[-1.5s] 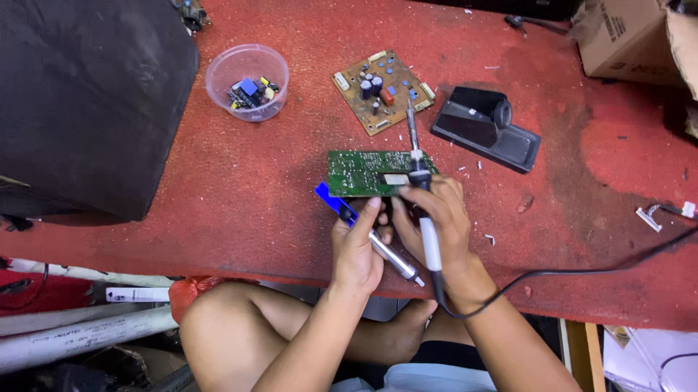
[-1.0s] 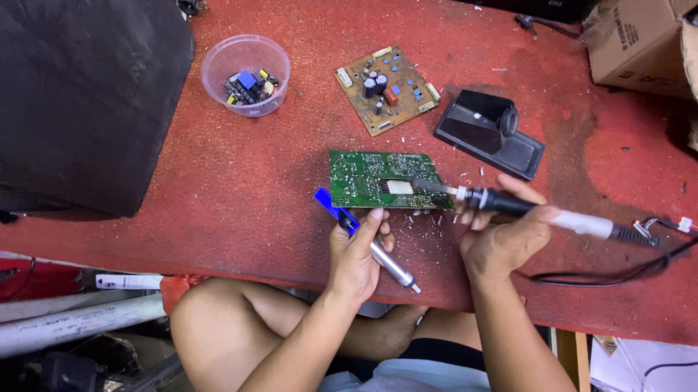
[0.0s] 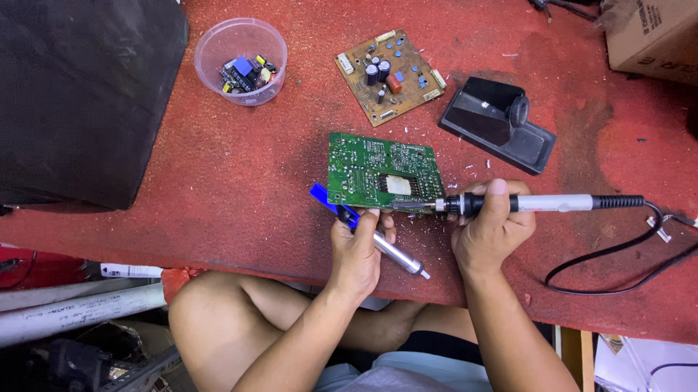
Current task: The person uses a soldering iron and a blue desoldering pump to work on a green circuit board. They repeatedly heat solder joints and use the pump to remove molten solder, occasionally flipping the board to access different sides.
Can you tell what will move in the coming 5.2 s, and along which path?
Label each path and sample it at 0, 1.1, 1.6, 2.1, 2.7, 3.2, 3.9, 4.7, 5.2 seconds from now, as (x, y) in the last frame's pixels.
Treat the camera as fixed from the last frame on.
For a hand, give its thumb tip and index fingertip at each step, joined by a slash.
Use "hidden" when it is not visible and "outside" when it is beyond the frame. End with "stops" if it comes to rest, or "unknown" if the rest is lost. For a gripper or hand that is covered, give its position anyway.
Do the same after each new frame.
green circuit board: (384, 172) (385, 173) (385, 174) (384, 172) (381, 171) (378, 170) (374, 153) (369, 141) (369, 139)
soldering iron with white and black handle: (515, 204) (506, 203) (509, 201) (511, 200) (443, 229) (430, 227) (455, 183) (451, 157) (451, 154)
blue and silver desoldering pump: (366, 230) (367, 230) (367, 229) (365, 230) (363, 229) (364, 228) (367, 198) (358, 182) (355, 178)
left hand: (379, 206)/(380, 207) (380, 206)/(381, 207) (381, 208)/(381, 206) (379, 207)/(378, 205) (376, 205)/(373, 203) (381, 200)/(380, 199) (391, 167)/(389, 164) (382, 147)/(380, 143) (380, 147)/(374, 144)
right hand: (501, 181)/(481, 195) (492, 180)/(474, 192) (501, 179)/(478, 192) (505, 179)/(483, 192) (406, 211)/(420, 198) (406, 199)/(408, 196) (421, 154)/(439, 139) (410, 134)/(429, 116) (410, 136)/(428, 118)

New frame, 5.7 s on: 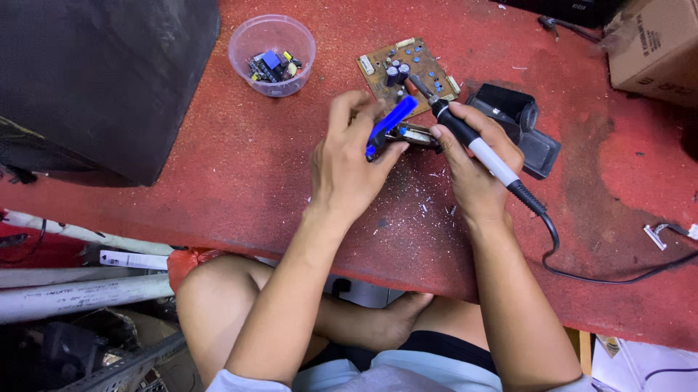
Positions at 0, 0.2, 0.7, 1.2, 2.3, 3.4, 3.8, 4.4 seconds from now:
green circuit board: (401, 131) (406, 133) (403, 135) (395, 165) (404, 175) stops
soldering iron with white and black handle: (473, 142) (474, 144) (473, 150) (441, 221) (502, 211) (498, 203) (496, 202) (502, 204)
blue and silver desoldering pump: (373, 142) (373, 142) (369, 147) (297, 161) (327, 160) stops
left hand: (404, 149)/(384, 109) (403, 141)/(383, 113) (405, 146)/(377, 98) (286, 122)/(301, 126) (354, 159)/(334, 141) stops
right hand: (435, 126)/(455, 108) (435, 128)/(454, 111) (434, 131)/(455, 113) (411, 200)/(419, 187) (481, 201)/(472, 198) (481, 195)/(472, 193) (473, 193)/(464, 191) (481, 195)/(471, 195)

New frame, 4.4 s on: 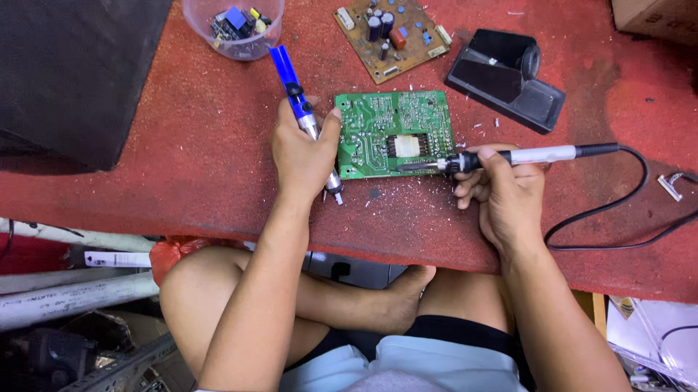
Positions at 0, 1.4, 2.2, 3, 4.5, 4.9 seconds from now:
soldering iron with white and black handle: (506, 158) (505, 158) (509, 155) (505, 155) (500, 153) (527, 114)
blue and silver desoldering pump: (306, 122) (307, 122) (284, 122) (338, 199) stops
left hand: (334, 116)/(317, 104) (334, 116)/(316, 104) (314, 112)/(310, 95) (349, 192)/(361, 181) (342, 189)/(354, 181) (346, 188)/(353, 176)
right hand: (482, 150)/(471, 151) (479, 150)/(467, 149) (484, 146)/(472, 145) (479, 148)/(467, 146) (474, 147)/(463, 146) (525, 90)/(485, 103)

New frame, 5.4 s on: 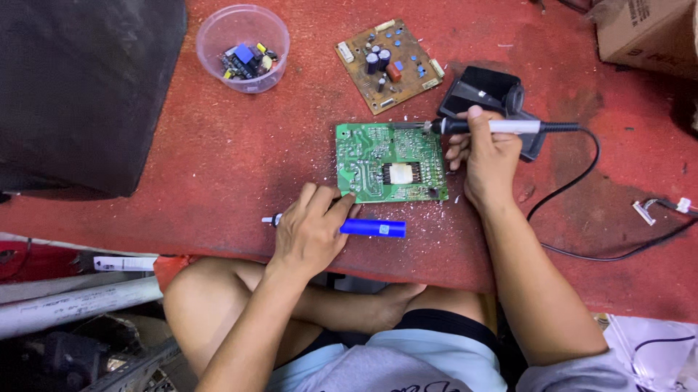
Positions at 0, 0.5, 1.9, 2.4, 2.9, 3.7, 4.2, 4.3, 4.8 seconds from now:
soldering iron with white and black handle: (486, 126) (489, 127) (502, 120) (505, 121) (502, 127) (501, 134) (495, 133) (497, 136) (492, 137)
right hand: (475, 109)/(461, 116) (480, 110)/(462, 121) (493, 103)/(475, 115) (494, 102)/(477, 113) (489, 108)/(473, 120) (489, 115)/(472, 127) (482, 113)/(467, 122) (486, 115)/(471, 126) (478, 118)/(466, 126)

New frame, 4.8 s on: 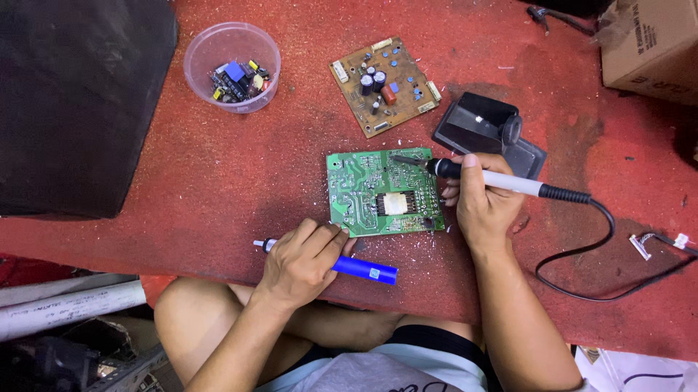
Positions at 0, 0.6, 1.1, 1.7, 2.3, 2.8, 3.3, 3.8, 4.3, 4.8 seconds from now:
green circuit board: (384, 192) (384, 192) (383, 196) (386, 207) (386, 212) (385, 208) (384, 206) (379, 208) stops
soldering iron with white and black handle: (483, 176) (491, 180) (486, 180) (483, 185) (498, 195) (493, 194) (475, 182) (475, 190) stops
right hand: (470, 157)/(458, 162) (480, 160)/(465, 168) (475, 159)/(461, 167) (468, 167)/(457, 172) (487, 173)/(471, 178) (479, 172)/(467, 177) (439, 168)/(449, 169) (444, 176)/(448, 179) (436, 172)/(440, 176) (443, 172)/(444, 179)

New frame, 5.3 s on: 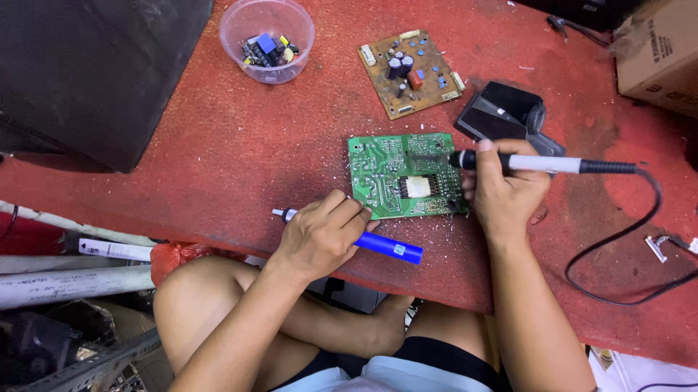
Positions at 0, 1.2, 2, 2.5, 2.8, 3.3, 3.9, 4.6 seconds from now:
soldering iron with white and black handle: (510, 162) (492, 154) (503, 158) (511, 163) (504, 165) stops
right hand: (485, 142)/(483, 151) (465, 135)/(466, 142) (477, 139)/(474, 148) (485, 147)/(481, 157) (479, 146)/(478, 157) (486, 143)/(482, 153) (480, 143)/(477, 155) (480, 145)/(478, 157)

